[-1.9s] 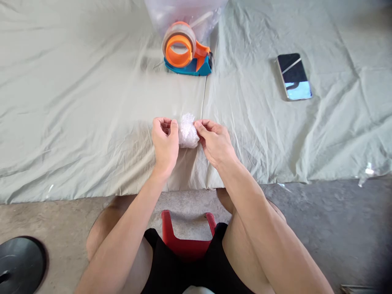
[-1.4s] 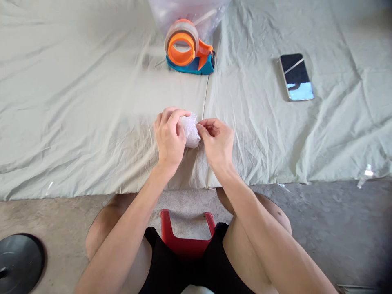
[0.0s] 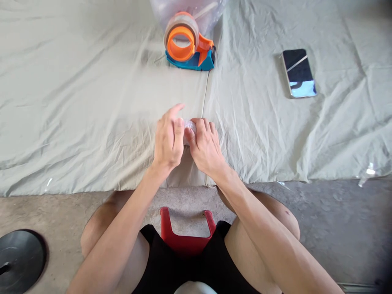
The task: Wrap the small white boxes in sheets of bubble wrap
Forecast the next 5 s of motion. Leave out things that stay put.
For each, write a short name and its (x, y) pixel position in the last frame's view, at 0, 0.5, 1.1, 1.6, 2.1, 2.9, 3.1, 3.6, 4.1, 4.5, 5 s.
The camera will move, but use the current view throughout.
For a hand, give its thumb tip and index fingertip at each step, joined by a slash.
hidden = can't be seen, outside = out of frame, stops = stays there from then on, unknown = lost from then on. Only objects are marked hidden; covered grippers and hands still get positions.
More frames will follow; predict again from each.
sheet of bubble wrap: (189, 130) (188, 128) (187, 127) (188, 127) (190, 127) (183, 124) (182, 124) (182, 125) (182, 125) (180, 124) (176, 127)
left hand: (180, 115)/(186, 108) (182, 120)/(189, 115) (182, 122)/(188, 116) (182, 121)/(185, 115) (182, 125)/(192, 108) (183, 125)/(176, 109) (181, 123)/(173, 107) (172, 115)/(169, 124) (168, 113)/(168, 118) (166, 115)/(164, 117) (169, 113)/(159, 111)
right hand: (188, 126)/(185, 125) (187, 126)/(181, 121) (186, 125)/(179, 116) (187, 126)/(182, 119) (187, 126)/(180, 115) (191, 123)/(188, 108) (186, 124)/(183, 117) (186, 122)/(184, 124) (189, 121)/(185, 118) (175, 126)/(169, 124) (174, 125)/(172, 127)

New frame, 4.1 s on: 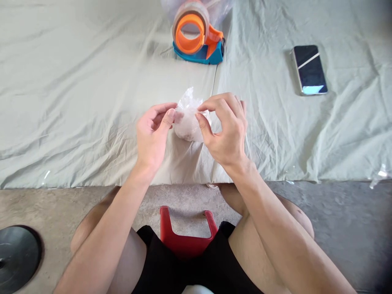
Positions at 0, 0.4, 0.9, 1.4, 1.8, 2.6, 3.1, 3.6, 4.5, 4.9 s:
sheet of bubble wrap: (190, 117) (188, 116) (184, 119) (183, 121) (189, 123) (191, 123) (198, 117) (202, 117) (198, 110) (197, 113)
left hand: (176, 103)/(176, 110) (175, 105)/(171, 108) (178, 102)/(166, 100) (179, 106)/(168, 100) (187, 104)/(176, 113) (190, 112)/(183, 125) (176, 114)/(176, 123) (174, 113)/(174, 121) (196, 133)/(200, 115) (186, 122)/(187, 109)
right hand: (198, 112)/(193, 111) (184, 117)/(176, 117) (182, 116)/(178, 120) (183, 118)/(179, 124) (197, 117)/(190, 124) (190, 124)/(185, 125) (235, 104)/(232, 118) (342, 78)/(324, 111) (226, 113)/(232, 121) (205, 118)/(218, 125)

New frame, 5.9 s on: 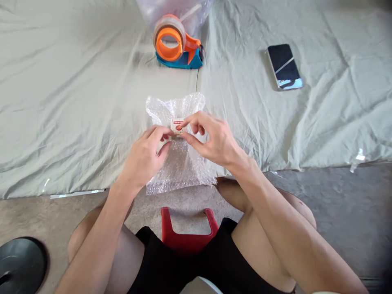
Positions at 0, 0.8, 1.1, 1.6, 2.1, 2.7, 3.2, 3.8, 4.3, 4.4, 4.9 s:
sheet of bubble wrap: (179, 149) (179, 145) (174, 145) (179, 142) (178, 142) (179, 141) (179, 143) (181, 151) (182, 154) (181, 154) (173, 154)
left hand: (168, 144)/(174, 139) (162, 123)/(154, 136) (168, 122)/(166, 129) (179, 123)/(177, 129) (177, 127)/(180, 130) (180, 130)/(174, 121) unknown
right hand: (182, 130)/(194, 131) (194, 119)/(214, 121) (183, 124)/(199, 125) (180, 128)/(199, 122) (179, 120)/(193, 126) (179, 123)/(195, 119) (180, 122)/(196, 121) (185, 124)/(196, 122) (190, 129)/(191, 129) (195, 134)/(188, 135) (188, 141)/(182, 144)

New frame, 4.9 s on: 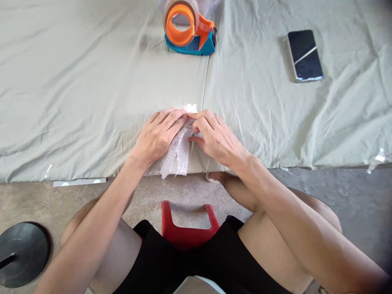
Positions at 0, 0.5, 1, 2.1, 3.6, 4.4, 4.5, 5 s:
sheet of bubble wrap: (179, 145) (181, 134) (190, 104) (188, 105) (198, 124) (189, 119) stops
left hand: (178, 124)/(189, 118) (184, 121)/(190, 120) (179, 115)/(173, 101) (180, 114)/(189, 110) (193, 121)/(199, 101) (203, 125)/(188, 105) (203, 126)/(189, 105) (199, 124)/(188, 101)
right hand: (196, 132)/(190, 134) (189, 127)/(196, 131) (184, 113)/(194, 115) (194, 108)/(197, 108) (193, 106)/(205, 117) (190, 92)/(208, 91) (185, 94)/(203, 90) (181, 93)/(193, 93)

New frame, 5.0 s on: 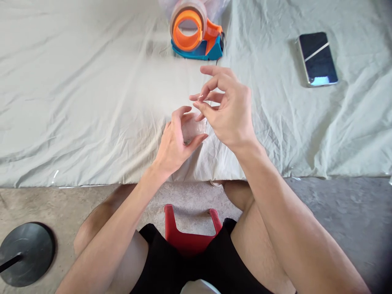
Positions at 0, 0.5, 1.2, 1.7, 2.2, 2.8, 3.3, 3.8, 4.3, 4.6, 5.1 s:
left hand: (206, 133)/(195, 110) (207, 135)/(189, 108) (206, 135)/(197, 123) (206, 134)/(193, 137) (204, 135)/(196, 139) (205, 136)/(193, 138) (209, 137)/(194, 110) (206, 137)/(195, 117) (206, 141)/(194, 113) (208, 145)/(194, 116) (177, 105)/(182, 95)
right hand: (188, 101)/(201, 102) (180, 109)/(195, 104) (180, 103)/(192, 104) (181, 101)/(193, 100) (180, 102)/(190, 106) (194, 117)/(199, 119) (196, 109)/(202, 110) (207, 114)/(214, 132) unknown

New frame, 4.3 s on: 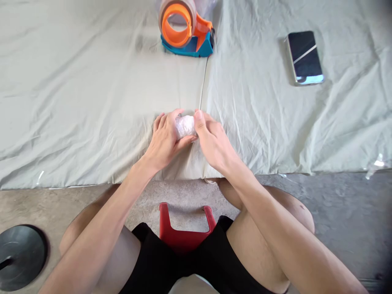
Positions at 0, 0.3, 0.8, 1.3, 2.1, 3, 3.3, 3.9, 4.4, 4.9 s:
sheet of bubble wrap: (186, 127) (185, 128) (184, 130) (184, 130) (188, 131) (195, 132) (194, 131) (191, 128) (191, 128) (196, 128)
left hand: (195, 138)/(184, 110) (198, 142)/(184, 113) (163, 101)/(171, 92) (177, 102)/(174, 108) (193, 143)/(187, 118) (188, 141)/(194, 116) (198, 137)/(196, 114) (198, 134)/(192, 110) (199, 134)/(194, 112) (195, 124)/(194, 118)

